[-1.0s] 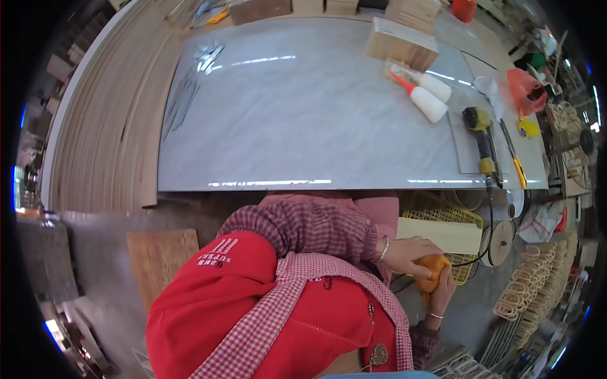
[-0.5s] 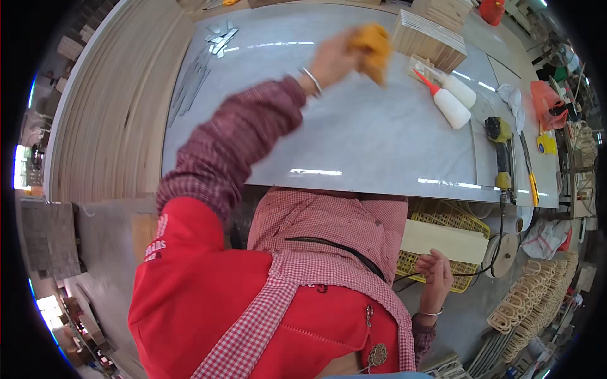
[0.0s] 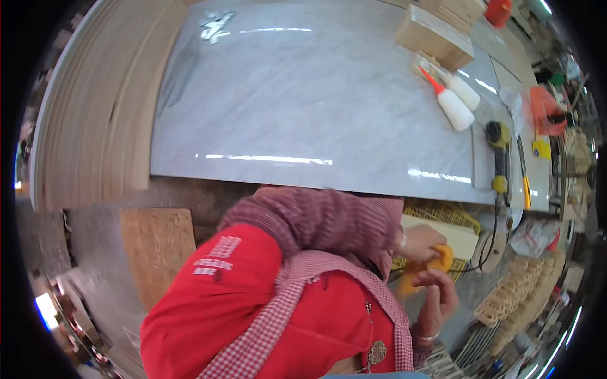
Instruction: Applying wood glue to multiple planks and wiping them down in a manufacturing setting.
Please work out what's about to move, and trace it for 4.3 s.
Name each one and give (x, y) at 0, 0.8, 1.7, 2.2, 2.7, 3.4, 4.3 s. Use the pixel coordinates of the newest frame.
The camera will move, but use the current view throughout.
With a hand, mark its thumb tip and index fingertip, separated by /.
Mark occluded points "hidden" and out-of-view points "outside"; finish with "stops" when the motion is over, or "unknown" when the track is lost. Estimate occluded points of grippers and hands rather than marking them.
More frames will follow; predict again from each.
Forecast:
orange cloth: (432, 262) (382, 177) (451, 231) (477, 207) (498, 262) (487, 267) (478, 276)
left hand: (432, 257)/(433, 250) (367, 173)/(376, 183) (428, 181)/(455, 201) (431, 151)/(465, 181) (449, 200)/(451, 227) (456, 192)/(455, 215) (472, 225)/(468, 248)
right hand: (431, 288)/(434, 271) (398, 145)/(404, 136) (421, 213)/(445, 198) (485, 202)/(482, 188) (464, 224)/(478, 220) (451, 231)/(461, 225) (462, 243)/(470, 237)

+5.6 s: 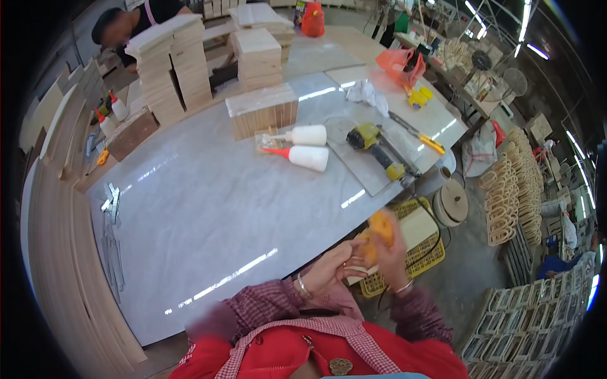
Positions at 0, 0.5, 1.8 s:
orange cloth: (377, 234) (362, 106) (305, 151)
left hand: (351, 247)/(363, 251) (360, 285)/(360, 284) (266, 290)/(269, 281)
right hand: (376, 238)/(384, 212) (367, 101)/(368, 83) (259, 206)/(247, 196)

